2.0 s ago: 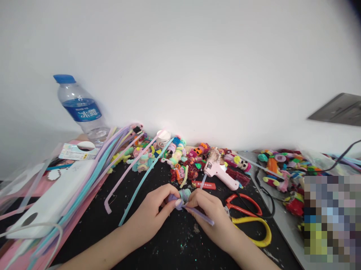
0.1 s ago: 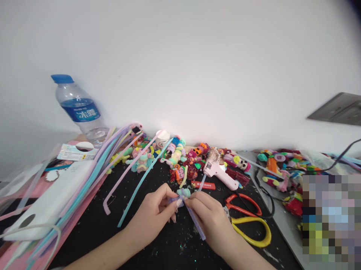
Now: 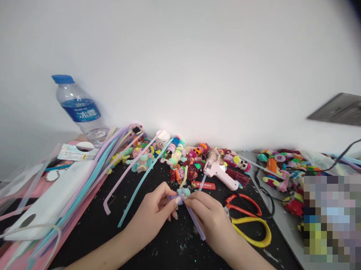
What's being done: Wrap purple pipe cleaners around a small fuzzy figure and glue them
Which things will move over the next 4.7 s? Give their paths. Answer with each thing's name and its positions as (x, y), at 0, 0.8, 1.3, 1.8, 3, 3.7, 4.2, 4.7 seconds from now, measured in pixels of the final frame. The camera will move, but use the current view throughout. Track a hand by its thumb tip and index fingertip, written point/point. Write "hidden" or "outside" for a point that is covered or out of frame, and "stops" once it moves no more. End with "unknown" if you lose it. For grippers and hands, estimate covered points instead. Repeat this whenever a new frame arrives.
purple pipe cleaner coil figure: (175, 200) (170, 194) (169, 196) (167, 196) (170, 201) (172, 204) (169, 200) (169, 197)
pink hot glue gun: (217, 170) (217, 170) (215, 167) (223, 165) (214, 191) (215, 190) (222, 179) (214, 167)
left hand: (180, 197)/(175, 202) (180, 198)/(167, 194) (175, 198)/(162, 196) (173, 199)/(160, 197) (176, 208)/(161, 199) (177, 213)/(162, 203) (176, 209)/(158, 198) (177, 205)/(160, 196)
right hand: (190, 206)/(181, 205) (192, 209)/(177, 199) (214, 181)/(216, 162) (223, 174)/(225, 163) (211, 203)/(200, 186) (211, 201)/(207, 197) (214, 185)/(211, 183) (220, 183)/(221, 167)

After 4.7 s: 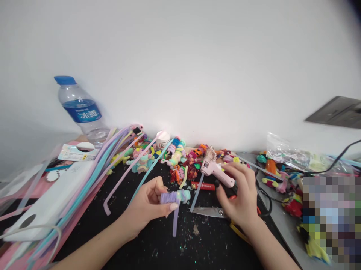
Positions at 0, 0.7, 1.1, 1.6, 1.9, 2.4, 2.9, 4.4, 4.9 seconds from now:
purple pipe cleaner coil figure: (169, 198) (177, 203) (182, 210) (183, 216) (183, 217) (186, 220) (187, 216) (184, 216) (184, 219)
left hand: (177, 205)/(160, 197) (184, 208)/(171, 201) (183, 216)/(177, 210) (183, 224)/(177, 216) (184, 221)/(179, 215) (183, 229)/(178, 225) (184, 224)/(177, 222) (184, 226)/(184, 212) (185, 228)/(184, 214)
right hand: (220, 184)/(221, 168) (192, 216)/(184, 214) (200, 207)/(199, 212) (196, 202)/(198, 212) (195, 204)/(199, 214) (194, 205)/(202, 217) (194, 205)/(203, 219) (190, 204)/(199, 220) (189, 205)/(199, 221)

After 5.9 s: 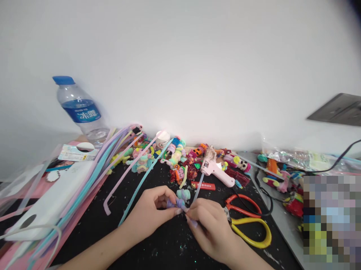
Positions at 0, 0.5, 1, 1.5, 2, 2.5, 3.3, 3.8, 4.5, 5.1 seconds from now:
purple pipe cleaner coil figure: (177, 204) (170, 193) (169, 191) (168, 189) (170, 192) (170, 193) (171, 194) (170, 194) (170, 193) (173, 195)
pink hot glue gun: (214, 167) (211, 165) (219, 160) (213, 190) (212, 192) (212, 193) (212, 190) (212, 189) (210, 168) (212, 170)
left hand: (180, 211)/(175, 206) (172, 196)/(168, 188) (171, 194)/(171, 188) (171, 194)/(170, 186) (174, 199)/(172, 188) (174, 198)/(173, 189) (173, 199)/(173, 191) (174, 200)/(173, 192) (174, 197)/(171, 188) (176, 201)/(175, 191)
right hand: (191, 215)/(188, 224) (213, 184)/(212, 168) (223, 173)/(225, 158) (207, 202)/(207, 194) (207, 201)/(213, 204) (204, 201)/(206, 202) (204, 198)/(199, 192) (206, 195)/(210, 200) (216, 179)/(214, 162) (191, 213)/(184, 212)

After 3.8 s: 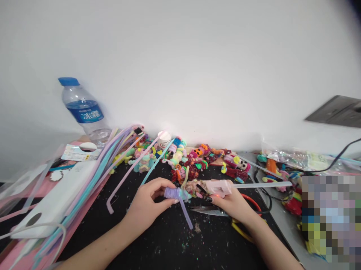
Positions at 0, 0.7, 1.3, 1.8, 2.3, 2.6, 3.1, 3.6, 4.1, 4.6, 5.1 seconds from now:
purple pipe cleaner coil figure: (173, 194) (172, 192) (176, 194) (179, 194) (182, 206) (184, 209) (183, 206) (180, 195) (181, 195) (178, 195) (180, 205)
pink hot glue gun: (213, 188) (210, 168) stops
left hand: (176, 199)/(175, 191) (176, 197)/(173, 188) (178, 200)/(177, 191) (178, 197)/(181, 194) (181, 208)/(187, 207) (182, 212)/(187, 211) (184, 212)/(183, 199) (177, 190)/(181, 186) (179, 189)/(180, 192) (175, 186)/(172, 195) (180, 196)/(172, 204)
right hand: (207, 195)/(211, 199) (216, 179)/(215, 162) (193, 211)/(187, 210) (195, 208)/(191, 212) (195, 205)/(191, 208) (195, 202)/(194, 205) (195, 199)/(194, 208) (195, 204)/(186, 202) (192, 207)/(189, 212) (192, 206)/(191, 212) (192, 207)/(192, 214)

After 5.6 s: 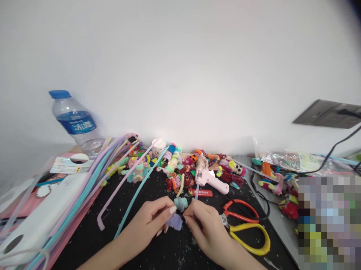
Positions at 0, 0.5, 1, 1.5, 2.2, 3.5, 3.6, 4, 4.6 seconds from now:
purple pipe cleaner coil figure: (175, 221) (177, 224) (178, 224) (177, 225) (173, 213) (177, 213) (177, 213) (177, 213) (172, 210)
left hand: (176, 207)/(174, 222) (182, 230)/(177, 226) (182, 233)/(179, 224) (182, 229)/(178, 226) (177, 215)/(174, 215) (180, 219)/(181, 215) (180, 220)/(181, 216) (180, 220)/(180, 213) (177, 211)/(178, 207)
right hand: (187, 216)/(188, 226) (187, 217)/(188, 226) (186, 216)/(187, 225) (186, 217)/(187, 226) (188, 220)/(182, 223) (187, 216)/(184, 211) (186, 216)/(184, 211) (187, 215)/(184, 210) (189, 216)/(187, 223)

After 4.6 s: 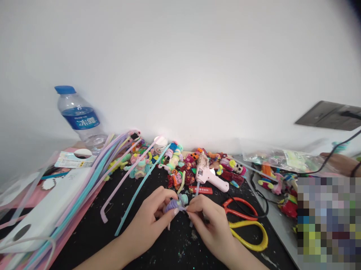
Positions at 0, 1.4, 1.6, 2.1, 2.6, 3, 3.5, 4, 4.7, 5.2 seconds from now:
left hand: (178, 207)/(179, 203) (176, 204)/(176, 201) (176, 205)/(176, 208) (175, 207)/(177, 211) (177, 210)/(181, 217) (174, 206)/(178, 197) (175, 208)/(178, 197) (175, 209)/(177, 212) (175, 210)/(177, 221) (174, 209)/(178, 216)
right hand: (190, 211)/(188, 218) (188, 214)/(187, 223) (187, 215)/(187, 225) (189, 211)/(190, 221) (184, 215)/(185, 226) (189, 213)/(188, 218) (190, 208)/(189, 216) (191, 211)/(190, 222) (187, 214)/(185, 227) (188, 214)/(187, 224)

